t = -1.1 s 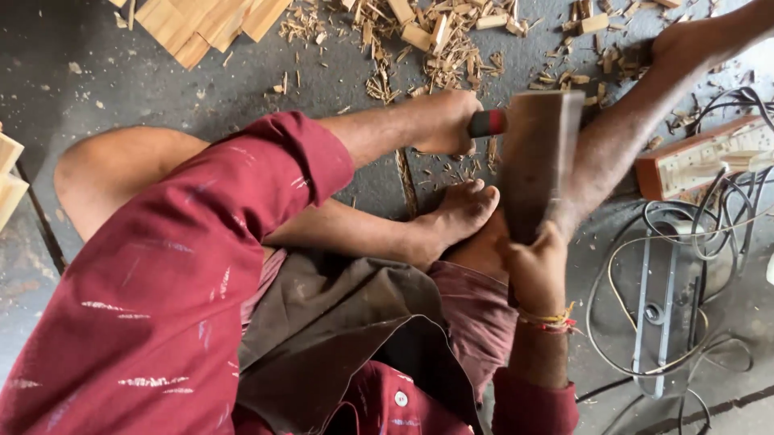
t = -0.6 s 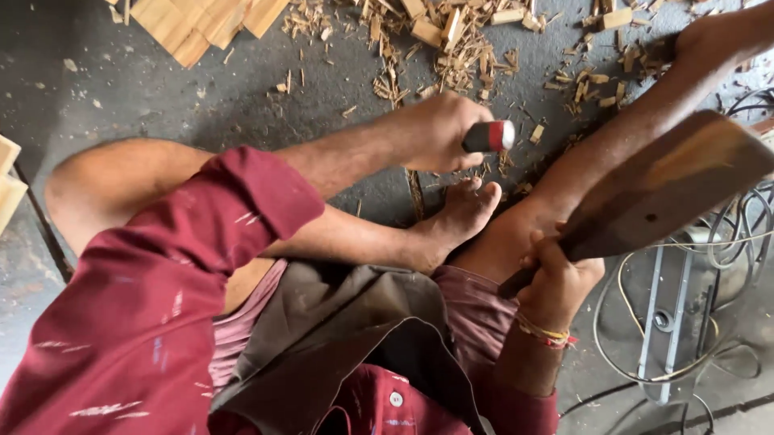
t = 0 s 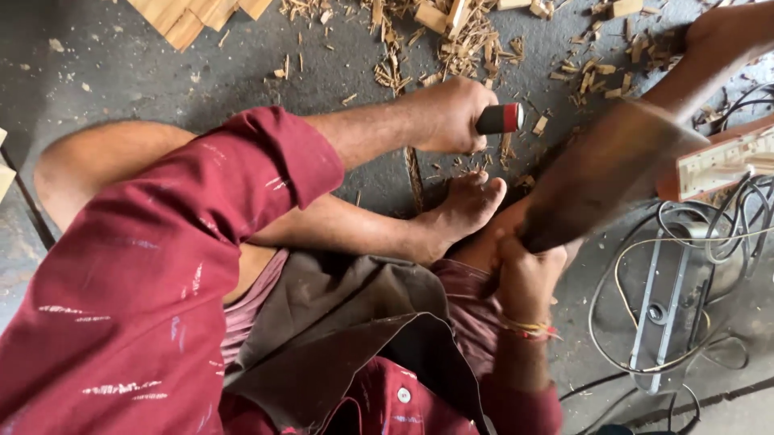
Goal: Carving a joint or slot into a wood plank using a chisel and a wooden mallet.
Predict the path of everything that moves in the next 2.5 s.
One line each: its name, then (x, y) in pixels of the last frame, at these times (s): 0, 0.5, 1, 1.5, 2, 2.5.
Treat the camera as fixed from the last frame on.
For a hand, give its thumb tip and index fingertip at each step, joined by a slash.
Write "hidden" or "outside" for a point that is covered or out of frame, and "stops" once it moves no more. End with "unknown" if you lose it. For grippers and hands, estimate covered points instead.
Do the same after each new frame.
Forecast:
chisel with black and red handle: (492, 120) (481, 126) (386, 116) (337, 125) (302, 75) (324, 78)
wooden mallet: (593, 181) (574, 182) (588, 187) (458, 170) (473, 152) (483, 136)
left hand: (474, 145)/(480, 135) (463, 142)/(470, 136) (413, 149)/(397, 142) (384, 146)/(367, 140) (337, 93)/(347, 49) (343, 81)/(324, 18)
right hand: (505, 236)/(515, 229) (502, 245)/(514, 240) (498, 247)/(510, 248) (474, 220)/(496, 207) (479, 200)/(514, 188) (492, 179)/(517, 169)

